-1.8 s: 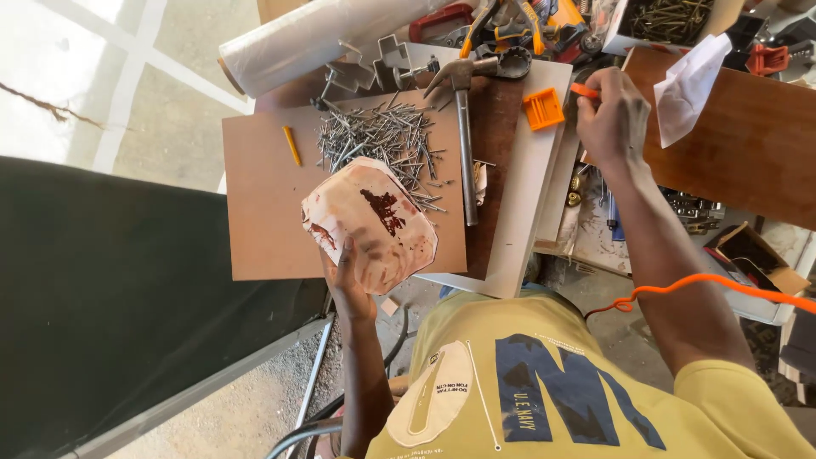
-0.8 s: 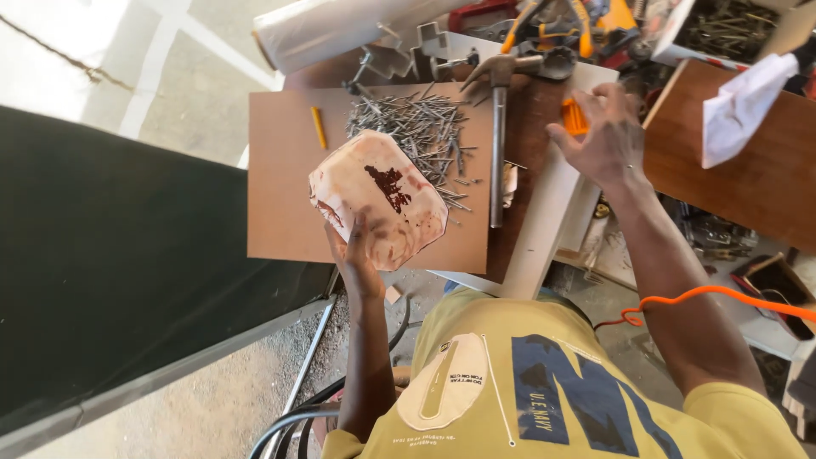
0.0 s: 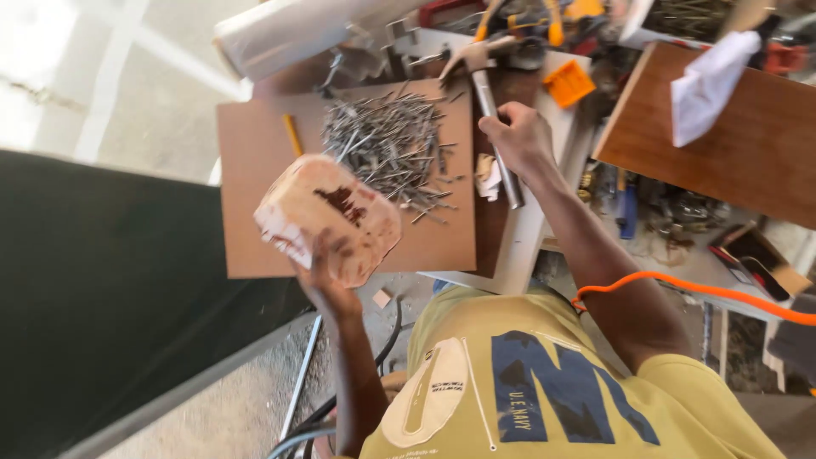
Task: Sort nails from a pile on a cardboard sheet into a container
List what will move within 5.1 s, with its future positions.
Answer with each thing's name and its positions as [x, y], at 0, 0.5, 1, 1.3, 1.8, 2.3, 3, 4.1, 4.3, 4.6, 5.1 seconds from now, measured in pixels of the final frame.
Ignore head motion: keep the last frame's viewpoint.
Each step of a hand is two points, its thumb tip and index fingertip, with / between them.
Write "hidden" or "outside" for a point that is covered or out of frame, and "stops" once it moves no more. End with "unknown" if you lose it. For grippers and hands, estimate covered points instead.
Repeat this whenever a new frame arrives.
stained white plastic container: [328, 219] [329, 202] [367, 183] [387, 174] [500, 157] [525, 142] [514, 140] [508, 134] [506, 136] [515, 139] [511, 141]
claw hammer with metal handle: [491, 115] [598, 81] [583, 92] stops
short yellow pencil: [293, 135] [293, 135] [293, 135] [293, 135] [293, 135] [293, 135] [291, 133] [518, 142] stops
left hand: [322, 240]/[299, 229] [322, 224]/[297, 217] [357, 205]/[340, 195] [377, 198]/[358, 187] [475, 180]/[462, 158] [521, 177]/[466, 145] [296, 133]/[288, 142] [352, 141]/[345, 144] [355, 145]/[347, 132] [344, 140]/[345, 138] [301, 132]/[300, 125]
right hand: [483, 120]/[490, 124] [582, 92]/[594, 89] [496, 168]/[502, 154] [515, 169]/[519, 169] [611, 149]/[612, 149] [591, 137]/[586, 128] [567, 120]/[563, 115] [533, 141]/[549, 134] [532, 149]/[547, 132] [544, 153]/[558, 143] [553, 153]/[562, 148]

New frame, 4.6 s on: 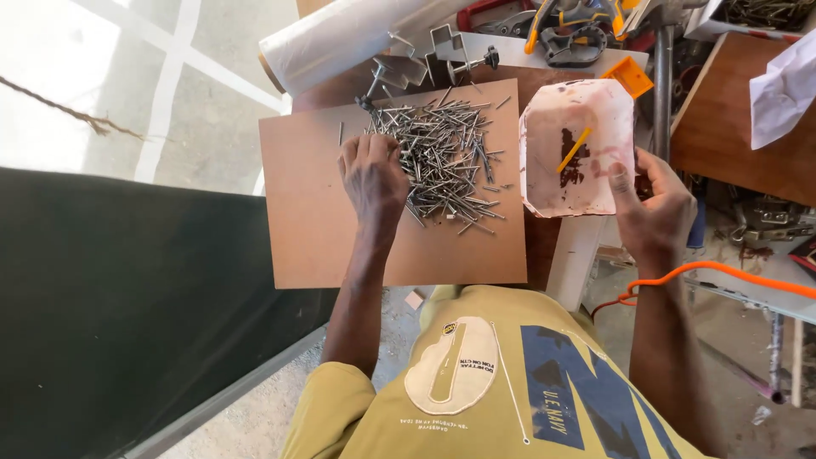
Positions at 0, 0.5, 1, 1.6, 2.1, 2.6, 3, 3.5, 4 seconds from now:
bunch of long nails: hidden hidden [501, 217] [467, 239] [460, 215] [464, 227] [457, 229] [463, 236] [465, 237]
left hand: [393, 153]/[395, 151] [351, 148]/[349, 140] [501, 200]/[499, 198] [395, 168]/[388, 166] [439, 219]/[435, 212] [376, 207]/[370, 214] [387, 213]/[390, 200] [384, 189]/[371, 190] [350, 182]/[349, 183]
right hand: [614, 164]/[627, 151] [622, 162]/[630, 156] [506, 207]/[489, 176] [450, 218]/[450, 229] [444, 194]/[443, 201] [456, 214]/[443, 214] [439, 231]/[436, 224] [463, 192]/[455, 233] [454, 204]/[443, 222]

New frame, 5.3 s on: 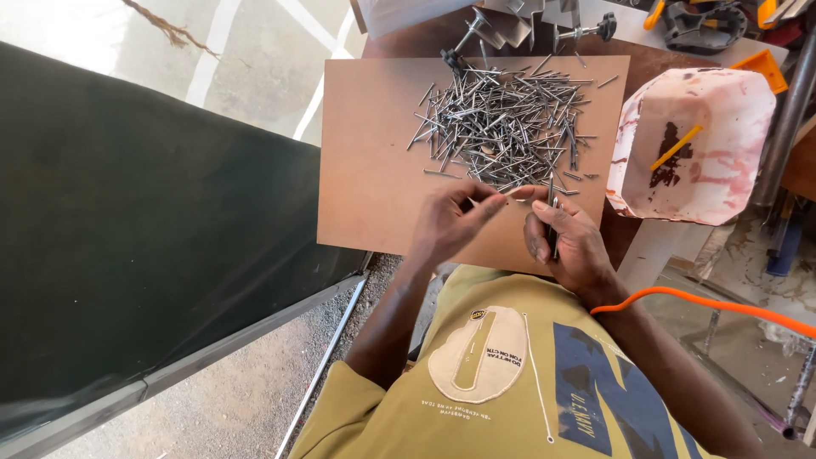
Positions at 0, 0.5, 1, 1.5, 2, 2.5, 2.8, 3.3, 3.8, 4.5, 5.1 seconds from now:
bunch of long nails: [552, 227] [584, 218] [607, 227] [580, 246] [605, 236] [599, 252] [584, 243] [575, 244] [583, 235] [627, 252] [628, 255]
left hand: [507, 202]/[503, 199] [536, 240]/[531, 222] [509, 253]/[507, 258] [563, 246]/[559, 248] [522, 197]/[524, 197] [547, 189]/[545, 185] [521, 146]/[518, 144] [564, 224]/[562, 218] [586, 275]/[602, 217] [517, 188]/[518, 182] [528, 197]/[524, 194]
right hand: [538, 202]/[517, 195] [605, 177]/[579, 220] [625, 187]/[583, 182] [591, 189]/[571, 228] [632, 203]/[600, 247] [623, 200]/[603, 252] [588, 204]/[572, 234] [598, 192]/[555, 224] [602, 177]/[567, 209] [648, 209]/[626, 251] [636, 216]/[625, 250]

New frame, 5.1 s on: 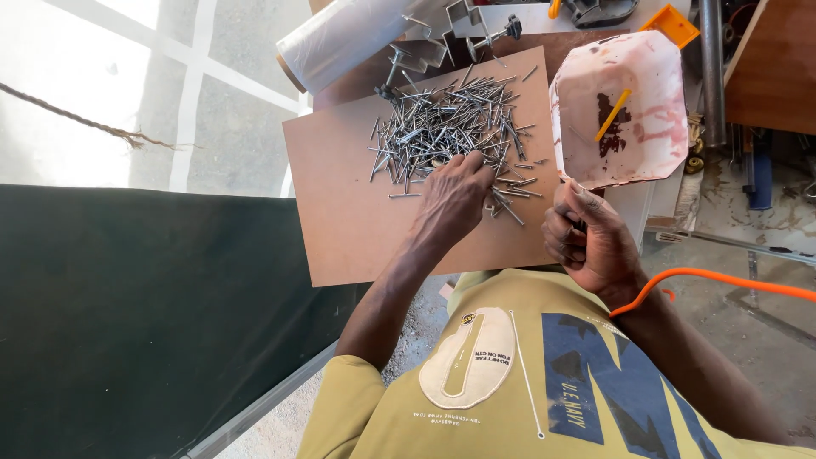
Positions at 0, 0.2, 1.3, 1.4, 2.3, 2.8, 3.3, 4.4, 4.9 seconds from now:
bunch of long nails: [578, 223] [575, 224] [567, 219] [567, 220] [549, 237] [552, 234] [550, 235] [556, 238] [541, 225]
left hand: [486, 192]/[481, 191] [484, 192]/[479, 188] [530, 216]/[529, 216] [533, 215]/[528, 216] [547, 223]/[537, 216] [411, 113]/[406, 112] [436, 132]/[432, 129] [439, 73]/[434, 74] [451, 134]/[461, 151]
right hand: [572, 185]/[575, 219] [568, 184]/[572, 219] [530, 197]/[525, 192] [529, 199]/[524, 199] [541, 179]/[535, 217] [544, 186]/[547, 225] [536, 193]/[544, 229] [546, 187]/[546, 228] [526, 187]/[531, 220]

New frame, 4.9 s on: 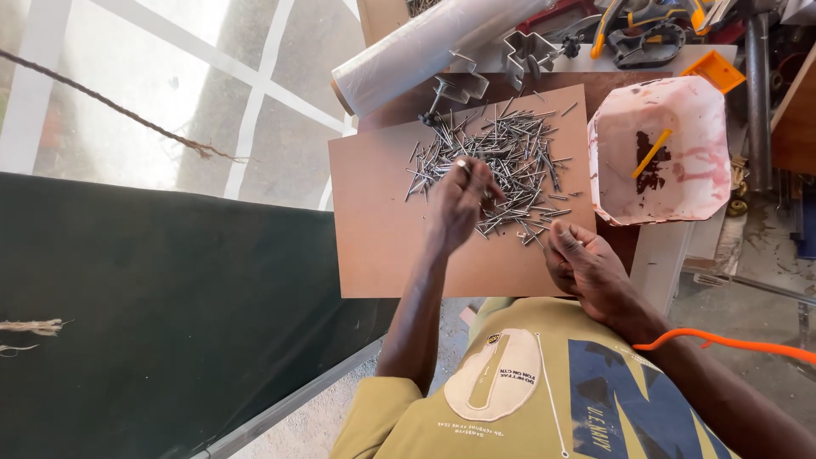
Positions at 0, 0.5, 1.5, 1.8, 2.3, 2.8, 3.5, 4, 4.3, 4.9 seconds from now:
bunch of long nails: [570, 258] [592, 243] [579, 263] [573, 258] [576, 248] [591, 246] [590, 264] [582, 262] [579, 261] [569, 264]
left hand: [487, 165]/[495, 181] [549, 242]/[540, 271] [485, 209]/[487, 188] [464, 202]/[467, 193] [490, 201]/[488, 194] [535, 249]/[533, 242] [492, 174]/[494, 172] [458, 152]/[454, 154] [441, 152]/[439, 151] [565, 243]/[559, 235]
right hand: [557, 220]/[560, 251] [549, 227]/[551, 234] [567, 233]/[561, 247] [563, 247]/[548, 245] [539, 246]/[548, 250] [549, 238]/[553, 244] [582, 247]/[571, 251] [570, 239]/[561, 247] [564, 234]/[558, 246] [554, 220]/[539, 239]

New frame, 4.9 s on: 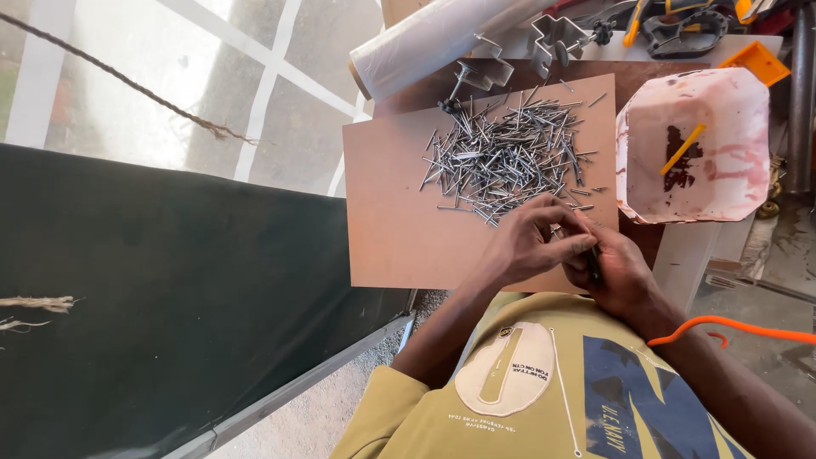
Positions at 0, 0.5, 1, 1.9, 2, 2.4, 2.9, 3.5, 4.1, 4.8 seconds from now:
left hand: [590, 240]/[584, 230] [479, 154]/[477, 151] [554, 215]/[550, 206] [498, 155]/[493, 158] [491, 148]/[485, 150] [454, 144]/[458, 145] [563, 223]/[562, 216] [473, 165]/[469, 167] [458, 167]/[454, 166] [480, 190]/[468, 184]
right hand: [579, 215]/[561, 234] [586, 210]/[575, 240] [573, 209]/[567, 231] [616, 203]/[589, 241] [612, 203]/[590, 243] [590, 206]/[575, 235] [591, 202]/[568, 240] [592, 209]/[577, 244] [578, 214]/[579, 246] [594, 231]/[585, 246]

